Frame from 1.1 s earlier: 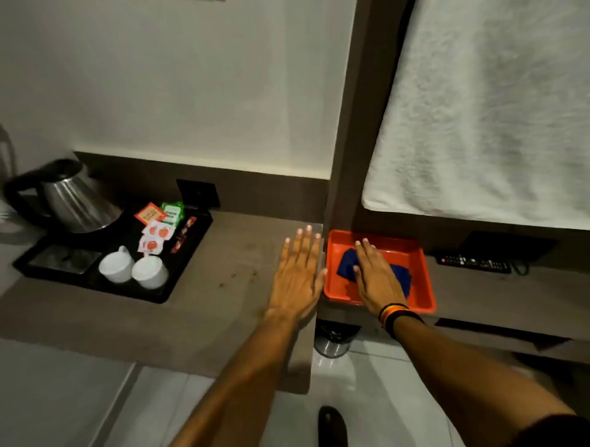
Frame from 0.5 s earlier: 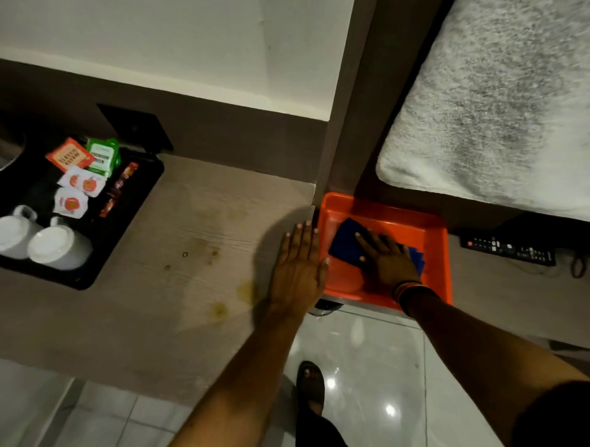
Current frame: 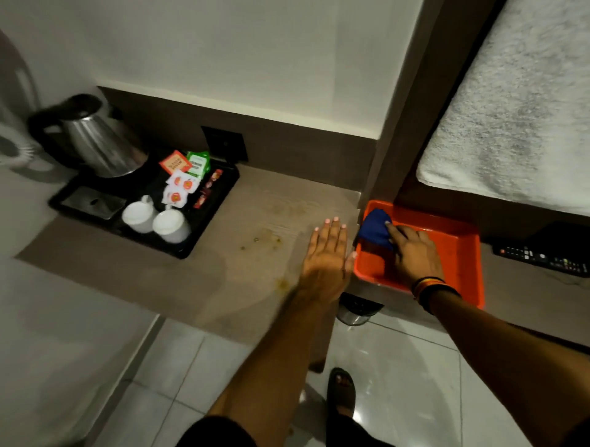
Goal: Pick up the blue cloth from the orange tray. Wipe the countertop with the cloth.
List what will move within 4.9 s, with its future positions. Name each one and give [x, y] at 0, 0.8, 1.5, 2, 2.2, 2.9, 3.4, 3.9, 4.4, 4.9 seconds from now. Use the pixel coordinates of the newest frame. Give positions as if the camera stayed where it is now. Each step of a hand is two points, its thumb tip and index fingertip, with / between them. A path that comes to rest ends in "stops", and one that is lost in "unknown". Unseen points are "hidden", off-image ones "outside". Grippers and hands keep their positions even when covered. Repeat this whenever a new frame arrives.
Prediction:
blue cloth: [387, 240] [302, 318] [296, 271] [271, 267] [242, 272] [296, 261] [284, 250] [268, 257] [266, 212] [292, 257]
left hand: [352, 254]/[342, 230] [213, 310]/[200, 289] [213, 304]/[200, 283] [212, 303]/[200, 278] [212, 301]/[200, 274] [232, 263]/[226, 238] [231, 261]/[226, 236] [230, 262]/[226, 238] [230, 260]/[225, 236] [198, 288]/[190, 266]
right hand: [401, 253]/[391, 226] [288, 301]/[307, 278] [284, 259]/[289, 237] [257, 257]/[259, 236] [225, 269]/[226, 246] [286, 254]/[282, 231] [275, 244]/[267, 224] [260, 253]/[250, 233] [256, 207]/[254, 190] [280, 249]/[279, 229]

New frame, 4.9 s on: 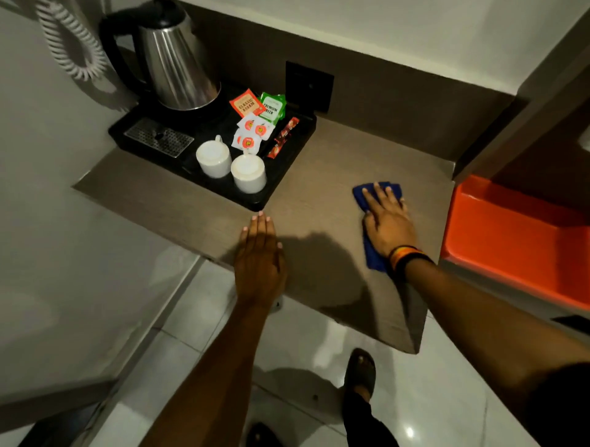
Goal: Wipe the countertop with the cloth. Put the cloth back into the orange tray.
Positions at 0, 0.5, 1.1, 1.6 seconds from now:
blue cloth: [380, 225] [393, 309] [507, 233] [494, 229]
left hand: [278, 245]/[269, 220] [286, 242]/[277, 216] [458, 232]/[450, 206] [461, 190]/[454, 155]
right hand: [369, 214]/[366, 192] [387, 300]/[368, 273] [510, 232]/[498, 201] [484, 221]/[494, 197]

